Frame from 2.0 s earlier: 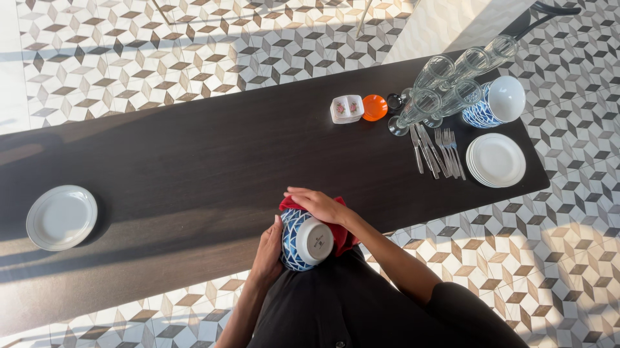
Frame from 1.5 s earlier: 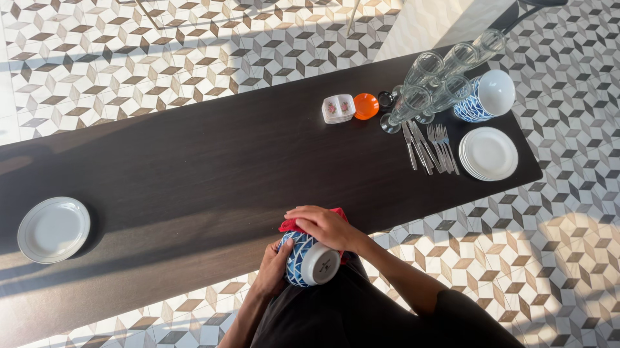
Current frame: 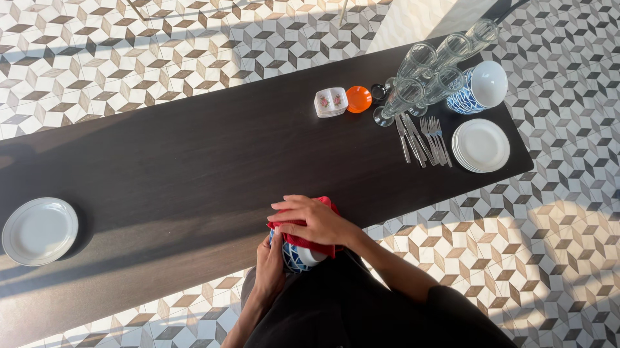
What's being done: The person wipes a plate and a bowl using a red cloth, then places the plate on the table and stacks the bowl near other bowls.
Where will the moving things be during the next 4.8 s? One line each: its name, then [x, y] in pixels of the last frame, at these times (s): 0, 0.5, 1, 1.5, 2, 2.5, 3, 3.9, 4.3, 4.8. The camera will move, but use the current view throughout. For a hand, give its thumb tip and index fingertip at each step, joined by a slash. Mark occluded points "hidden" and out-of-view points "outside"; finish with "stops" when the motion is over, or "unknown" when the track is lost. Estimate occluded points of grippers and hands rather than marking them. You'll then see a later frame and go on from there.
blue and white patterned bowl: [298, 251] [294, 250] [294, 245] [298, 243] [293, 239] [290, 232] [315, 242] [301, 241] [313, 247] [311, 246]
red cloth: [310, 228] [315, 224] [311, 224] [314, 230] [319, 234] [314, 221] [330, 219] [318, 223] [320, 223] [322, 220]
left hand: [277, 231]/[293, 231] [273, 246]/[289, 254] [269, 228]/[283, 225] [274, 234]/[287, 231] [270, 233]/[285, 229] [267, 227]/[282, 226] [288, 230]/[303, 231] [284, 228]/[292, 231] [292, 233]/[302, 229] [292, 240]/[297, 226]
right hand: [282, 233]/[273, 221] [295, 208]/[287, 218] [294, 225]/[282, 207] [303, 220]/[289, 204] [299, 223]/[286, 208] [296, 195]/[285, 186] [293, 200]/[299, 217] [300, 198]/[294, 197] [296, 210]/[292, 217] [305, 213]/[302, 214]

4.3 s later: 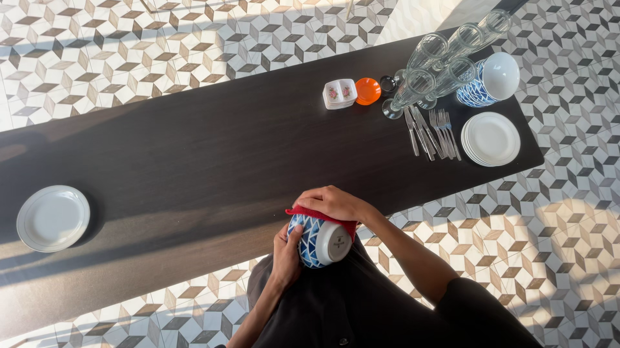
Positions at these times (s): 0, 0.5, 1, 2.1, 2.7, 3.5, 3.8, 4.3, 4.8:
blue and white patterned bowl: [319, 240] [317, 238] [310, 233] [326, 230] [339, 231] [334, 227] [328, 224] [331, 223] [336, 219]
red cloth: [325, 216] [328, 212] [328, 205] [325, 203] [343, 200] [340, 192] [335, 185] [343, 187] [332, 191]
left hand: [297, 225]/[307, 222] [298, 232]/[302, 218] [281, 216]/[296, 219] [296, 220]/[312, 218] [313, 213]/[323, 221] [303, 212]/[316, 210] [300, 217]/[312, 212] [310, 204]/[317, 214] [304, 206]/[318, 209]
right hand: [302, 202]/[298, 210] [311, 205]/[308, 206] [309, 215]/[295, 198] [331, 209]/[318, 193] [330, 189]/[315, 188] [342, 199]/[326, 184] [337, 180]/[325, 176] [318, 186]/[312, 190] [324, 182]/[311, 187]

